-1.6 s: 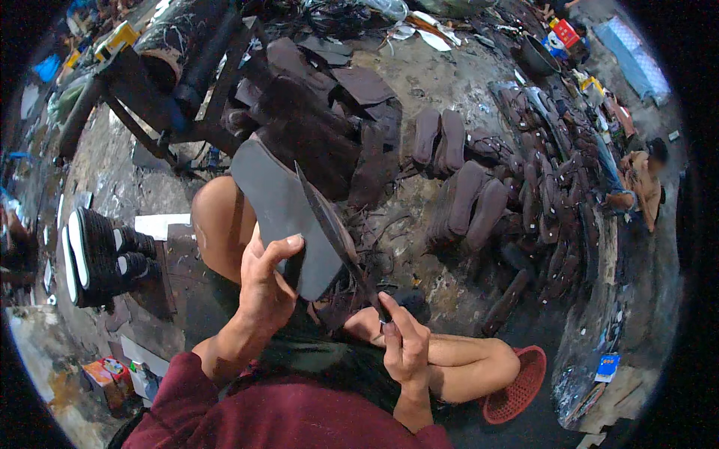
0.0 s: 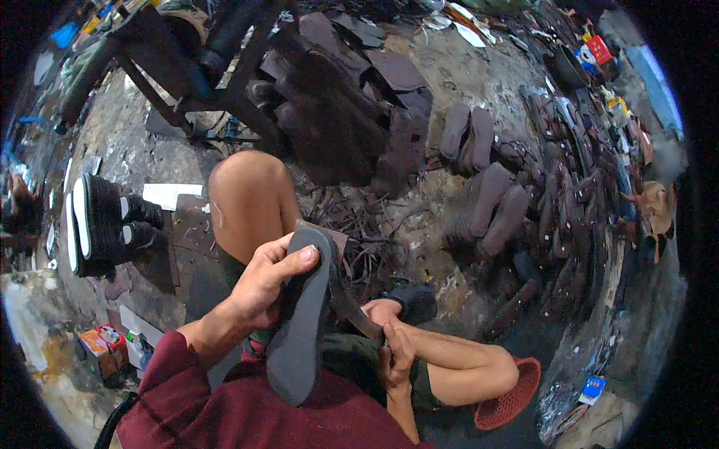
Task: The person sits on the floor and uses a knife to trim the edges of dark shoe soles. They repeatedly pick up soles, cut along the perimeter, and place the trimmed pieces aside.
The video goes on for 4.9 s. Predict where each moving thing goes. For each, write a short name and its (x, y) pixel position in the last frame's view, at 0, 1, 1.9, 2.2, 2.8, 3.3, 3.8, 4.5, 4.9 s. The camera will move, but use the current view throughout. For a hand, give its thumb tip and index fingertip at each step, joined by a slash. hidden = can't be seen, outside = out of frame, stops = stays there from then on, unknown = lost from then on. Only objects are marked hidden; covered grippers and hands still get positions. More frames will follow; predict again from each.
long curved knife with wooden handle: (351, 308) (437, 272) (370, 277) (358, 259) (469, 259) (523, 187) (453, 171) (438, 230) (353, 298)
dark shoe sole: (301, 314) (334, 337) (324, 203) (317, 215) (406, 198) (497, 142) (487, 131) stops
dark shoe sole: (399, 152) (399, 152) (399, 152) (399, 152) (399, 152) (399, 152) (399, 152) (324, 202) (298, 235)
left hand: (313, 252)/(323, 250) (327, 290)/(362, 275) (332, 240)/(340, 235) (327, 268)/(328, 239) (391, 245)/(379, 205) (384, 223)/(384, 205) (374, 222)/(372, 212) (336, 209)/(325, 191) (290, 223)/(296, 220)
right hand: (380, 344)/(383, 322) (433, 309)/(430, 266) (399, 325)/(414, 291) (378, 278)/(375, 247) (385, 292)/(391, 276) (491, 178)/(494, 181) (439, 164)/(443, 165) (411, 307)/(414, 299) (395, 353)/(391, 337)

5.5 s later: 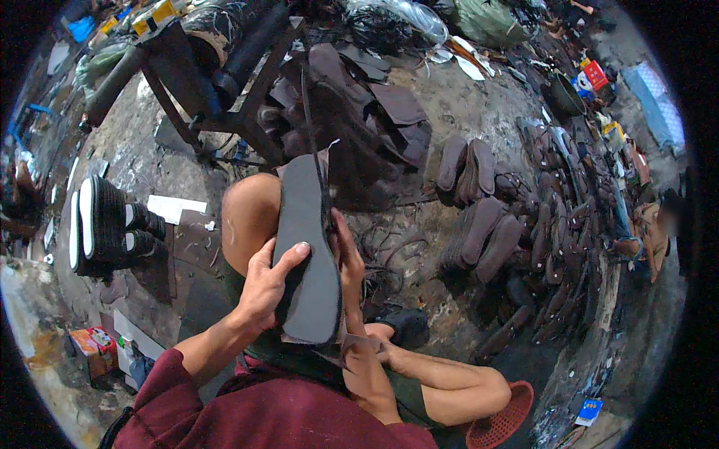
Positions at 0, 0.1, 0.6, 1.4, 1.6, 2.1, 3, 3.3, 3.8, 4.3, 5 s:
long curved knife with wooden handle: (318, 157) (321, 138) (341, 319) (403, 306) (444, 215) (429, 196) (422, 320) (414, 280) (346, 237) (344, 320) (325, 144)
dark shoe sole: (307, 249) (310, 252) (294, 325) (327, 348) (280, 295) (310, 293) (371, 185) (359, 188) (343, 223) (303, 225) (322, 251)
left hand: (307, 249)/(305, 242) (311, 256)/(309, 245) (307, 263)/(317, 264) (346, 326)/(363, 291) (327, 287)/(364, 278) (316, 296)/(329, 325) (407, 209)/(399, 207) (387, 221)/(388, 225) (346, 288)/(359, 262) (303, 275)/(320, 257) (314, 304)/(322, 272)
right hand: (336, 241)/(340, 214) (336, 228)/(342, 199) (366, 352)/(370, 333) (427, 299)/(410, 277) (464, 291)/(456, 267) (373, 251)/(385, 236) (416, 342)/(428, 321) (404, 342)/(420, 321) (383, 321)/(389, 290) (364, 345)/(367, 323) (365, 228)/(363, 193)

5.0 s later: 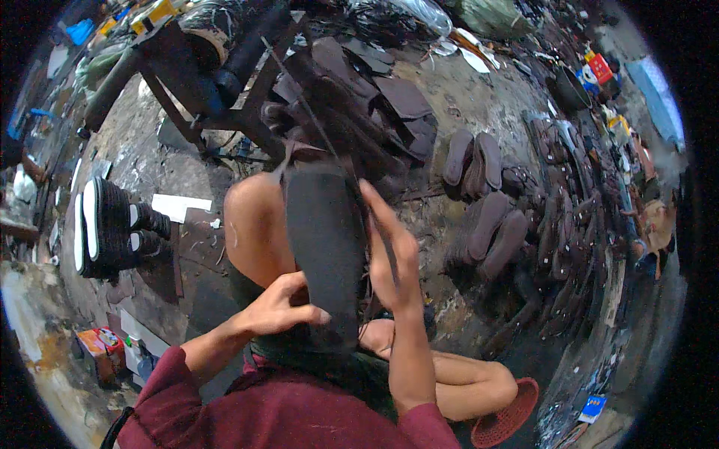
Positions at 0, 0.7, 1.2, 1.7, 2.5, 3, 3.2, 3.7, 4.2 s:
long curved knife with wooden handle: (326, 140) (357, 328) (427, 326) (423, 284) (342, 234) (457, 268) (499, 269) (459, 249) (363, 311)
dark shoe sole: (326, 249) (320, 351) (346, 353) (343, 217) (320, 243) (349, 252) (396, 226) (343, 223) (320, 188)
left hand: (319, 304)/(326, 271) (346, 330)/(350, 315) (342, 313)/(368, 306) (367, 223)/(377, 221) (342, 275)/(338, 250) (353, 262)/(366, 226) (352, 282)/(377, 270) (374, 243)/(374, 227) (333, 210)/(351, 219)
right hand: (369, 226)/(366, 190) (420, 361)/(416, 340) (421, 338)/(419, 301) (418, 334)/(425, 308) (386, 287)/(382, 262) (397, 325)/(402, 300) (421, 295)/(433, 280) (415, 293)/(413, 280) (373, 340)/(359, 352)

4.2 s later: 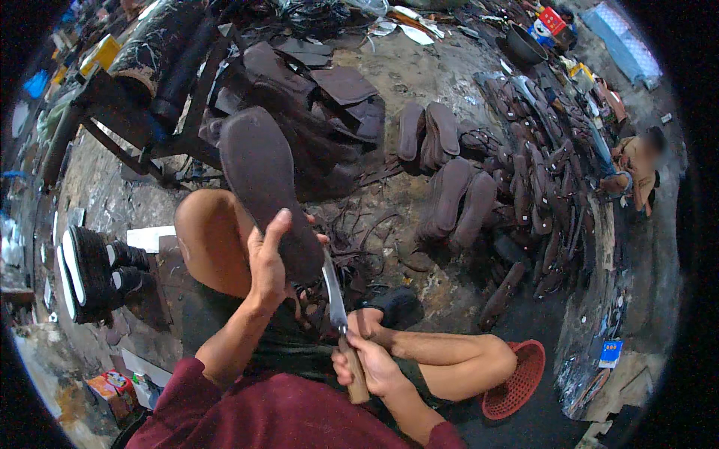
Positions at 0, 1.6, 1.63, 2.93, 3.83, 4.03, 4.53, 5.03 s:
long curved knife with wooden handle: (336, 303) (441, 127) (427, 115) (396, 319) (312, 264) (295, 244) (268, 206) (290, 156)
dark shoe sole: (270, 191) (443, 122) (442, 129) stops
dark shoe sole: (337, 90) (337, 90) (337, 90) (288, 210) (272, 241) (271, 244) (279, 256) (284, 251)
dark shoe sole: (355, 82) (355, 82) (355, 82) (336, 170) (322, 210) (321, 216) (330, 229) (329, 180)
left hand: (275, 209)/(298, 214) (309, 179)/(311, 144) (309, 180)/(311, 145) (284, 200)/(275, 191) (274, 240)/(264, 224) (272, 247)/(259, 231) (280, 261)/(267, 242) (272, 266)/(261, 242)
right hand: (353, 330)/(341, 344) (427, 139)/(447, 135) (423, 136)/(443, 133) (392, 349)/(394, 324) (354, 330)/(355, 308) (346, 318)/(346, 305) (314, 279)/(317, 256) (288, 239)/(304, 195)

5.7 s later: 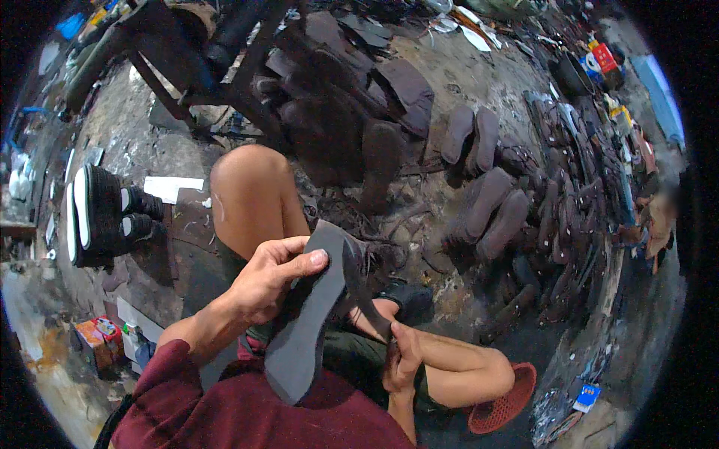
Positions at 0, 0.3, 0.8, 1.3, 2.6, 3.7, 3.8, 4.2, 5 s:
long curved knife with wooden handle: (363, 297) (356, 265) (455, 283) (404, 261) (349, 255) (364, 313) (352, 299) (318, 313) (399, 228)
dark shoe sole: (307, 314) (345, 341) (368, 338) (398, 172) (310, 210) (338, 320) (353, 338) (382, 363) (330, 231)
left hand: (323, 254)/(334, 252) (354, 295)/(357, 290) (350, 290)/(374, 250) (378, 179)/(395, 182) (315, 231)/(327, 239) (332, 289)/(337, 280) (341, 311)/(345, 296) (387, 356)/(390, 335) (287, 135)/(328, 151)
right hand: (392, 343)/(393, 325) (424, 323)/(420, 299) (438, 310)/(445, 263) (394, 313)/(413, 294) (380, 308)/(377, 288) (403, 341)/(401, 320) (421, 337)/(412, 319) (413, 331)/(399, 301) (348, 319)/(369, 297)

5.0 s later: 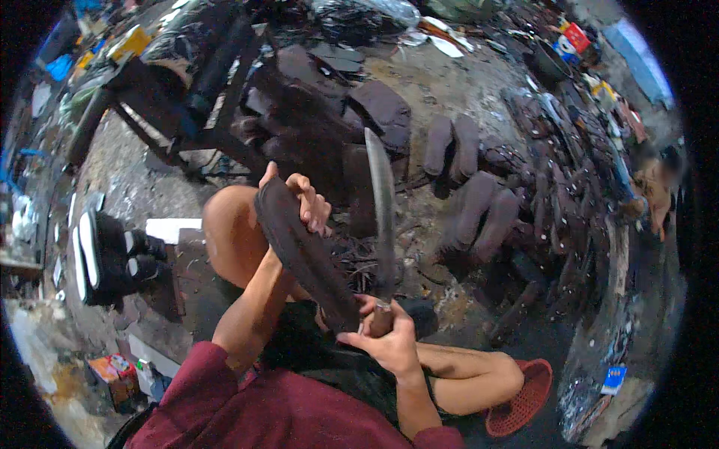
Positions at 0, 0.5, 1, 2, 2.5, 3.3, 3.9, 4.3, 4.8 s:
long curved knife with wooden handle: (385, 247) (464, 144) (383, 168) (382, 296) (352, 266) (310, 289) (306, 273) (405, 255) (373, 296)
dark shoe sole: (306, 256) (446, 138) stops
dark shoe sole: (358, 185) (358, 185) (358, 185) (314, 290) (320, 314) (313, 319) (327, 330) (335, 170) (306, 213)
left hand: (269, 172)/(305, 183) (333, 187)/(338, 183) (333, 186)/(335, 180) (296, 232)/(309, 222) (317, 271)/(322, 251) (316, 306)/(312, 279) (340, 337)/(346, 300) (344, 287)/(337, 213) (323, 250)/(310, 209)
right hand: (345, 337)/(363, 316) (432, 166)/(445, 175) (359, 203)/(375, 209) (406, 353)/(406, 333) (381, 327)/(386, 302) (383, 328)/(378, 288) (388, 322)/(379, 284) (406, 301)/(412, 269) (396, 352)/(398, 332)

